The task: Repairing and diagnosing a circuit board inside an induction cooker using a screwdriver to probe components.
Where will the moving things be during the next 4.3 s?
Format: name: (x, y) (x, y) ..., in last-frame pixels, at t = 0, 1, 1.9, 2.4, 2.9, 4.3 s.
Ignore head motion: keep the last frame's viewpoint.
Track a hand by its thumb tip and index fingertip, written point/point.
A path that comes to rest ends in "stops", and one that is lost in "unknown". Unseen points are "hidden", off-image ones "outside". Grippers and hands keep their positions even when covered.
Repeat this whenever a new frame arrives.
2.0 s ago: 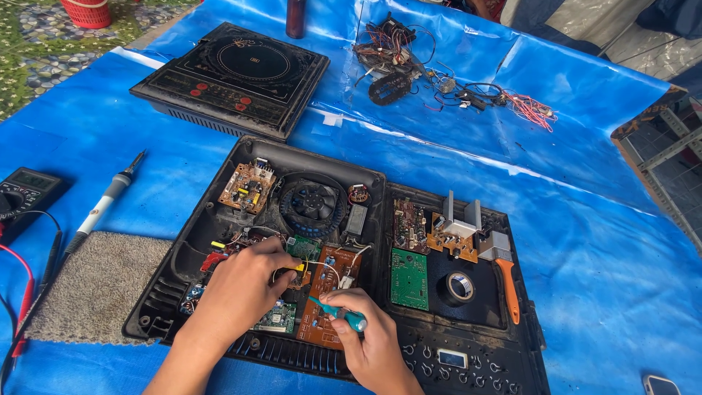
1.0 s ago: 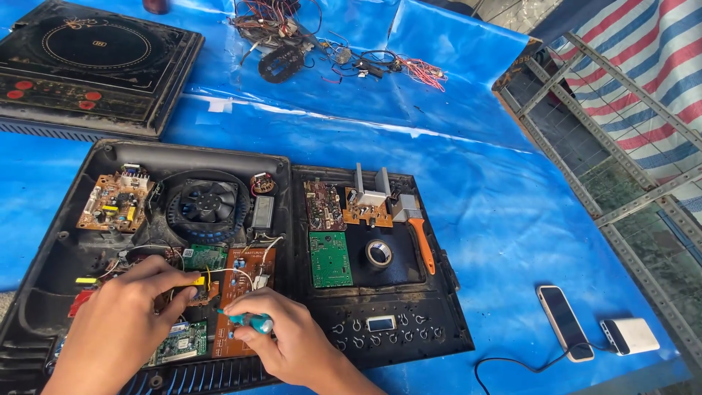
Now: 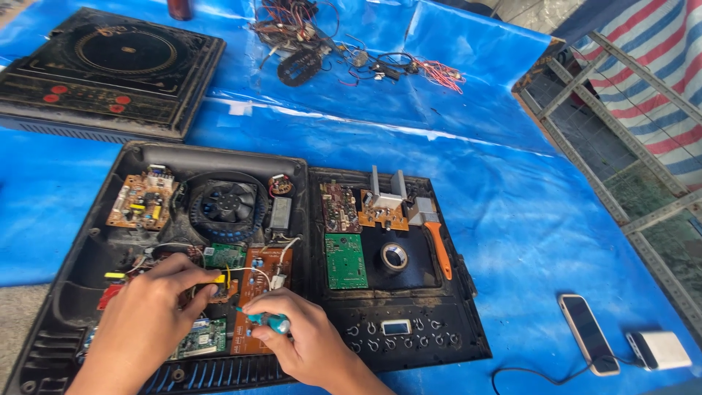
teal screwdriver: (259, 318) (261, 316) (259, 308) (245, 323) (249, 327) (287, 309)
left hand: (212, 292)/(216, 278) (207, 287)/(210, 285) (193, 288)/(210, 284) (201, 283)/(207, 290) (200, 283)/(200, 301) (235, 285)/(229, 287)
right hand: (258, 325)/(249, 309) (261, 326)/(264, 311) (268, 313)/(271, 299) (252, 332)/(247, 321) (252, 333)/(246, 321) (284, 313)/(277, 294)

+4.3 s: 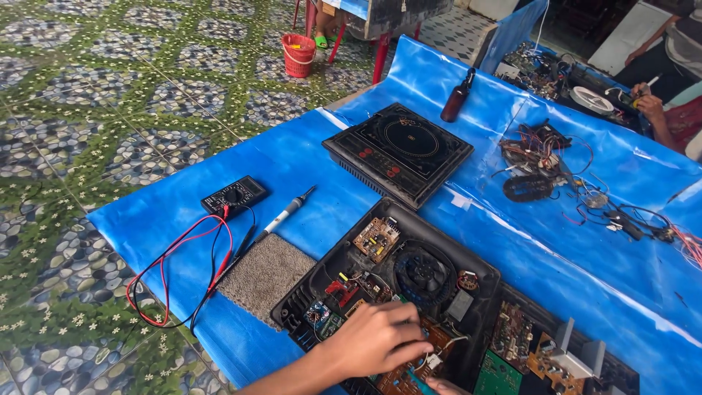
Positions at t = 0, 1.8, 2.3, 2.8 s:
teal screwdriver: (421, 385) hidden hidden outside
left hand: (430, 346)/(418, 342) (439, 391)/(465, 366) outside/(492, 372) outside/(478, 381)

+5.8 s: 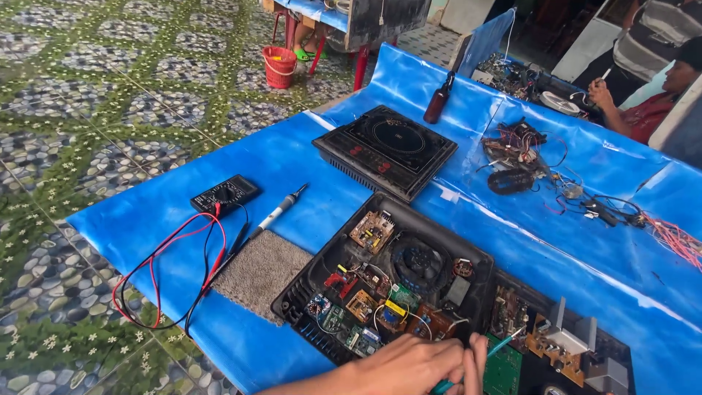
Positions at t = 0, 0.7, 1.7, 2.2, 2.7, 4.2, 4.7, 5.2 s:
teal screwdriver: (487, 354) (479, 356) (477, 358) (488, 361) (464, 384) (436, 367) (433, 338) (422, 312)
left hand: (450, 380)/(452, 375) (439, 384)/(443, 373) (448, 389)/(446, 372) (435, 318)/(423, 321) (401, 300)/(406, 298) (404, 313)/(404, 310) stops
right hand: (456, 389)/(462, 358) (451, 384)/(461, 358) (455, 382)/(461, 354) outside/(502, 346) outside/(466, 368) (436, 369)/(434, 360) (424, 334)/(422, 334) (422, 312)/(419, 287)

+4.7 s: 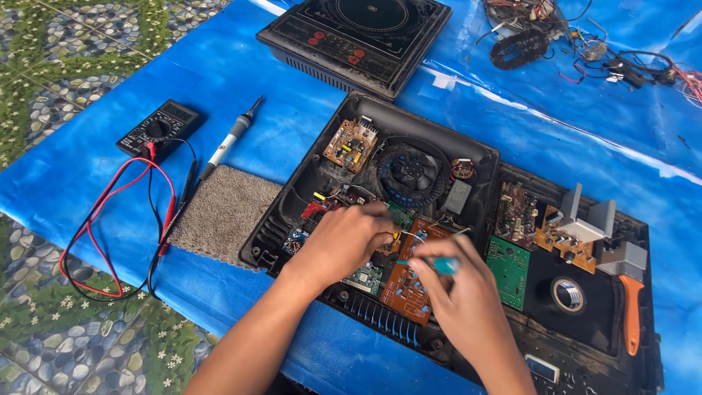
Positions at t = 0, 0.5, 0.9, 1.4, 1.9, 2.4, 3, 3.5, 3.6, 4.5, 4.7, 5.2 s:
teal screwdriver: (427, 263) (411, 237) (402, 236) (408, 239) (410, 243) (410, 247) (406, 253) (410, 261) (415, 257) stops
right hand: (415, 262)/(414, 260) (410, 239)/(405, 208) (399, 245)/(394, 213) (413, 242)/(399, 212) (405, 251)/(408, 240) (411, 252)/(396, 224) (401, 260)/(391, 246) (405, 269)/(405, 257) (413, 259)/(398, 248) (410, 270)/(409, 260) (412, 271)/(407, 260) (411, 263)/(405, 246)

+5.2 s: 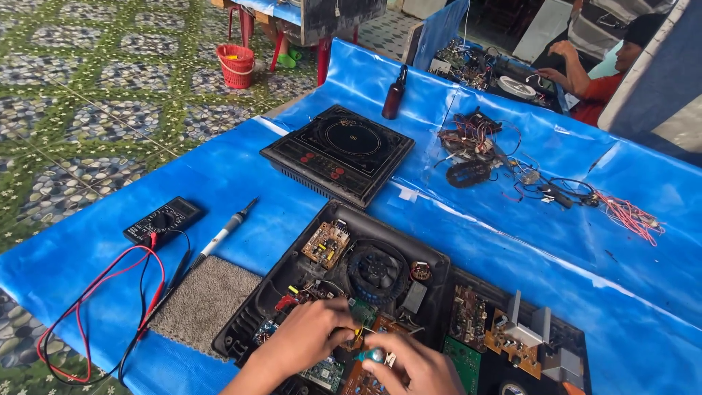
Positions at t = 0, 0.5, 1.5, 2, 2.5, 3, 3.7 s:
teal screwdriver: (370, 355) (372, 342) (364, 351) (366, 352) (371, 351) (376, 339) (369, 344)
right hand: (366, 361)/(362, 343) (361, 348)/(367, 341) (355, 358)/(359, 350) (361, 356)/(356, 341) (368, 356)/(364, 336) (377, 343)/(375, 331) (374, 350)/(371, 336)

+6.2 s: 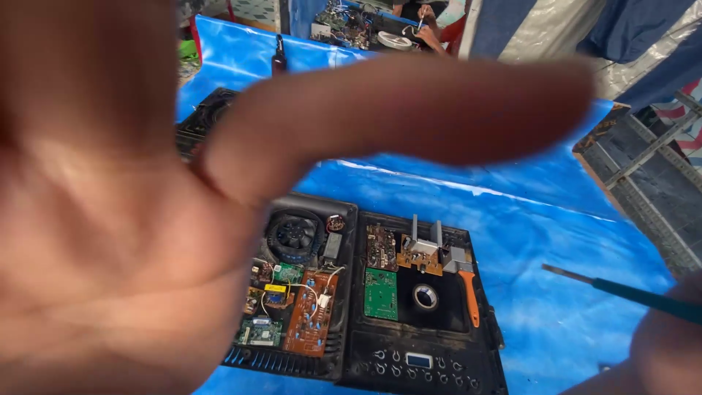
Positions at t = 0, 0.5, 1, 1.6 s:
teal screwdriver: hidden hidden (426, 300) (355, 288)

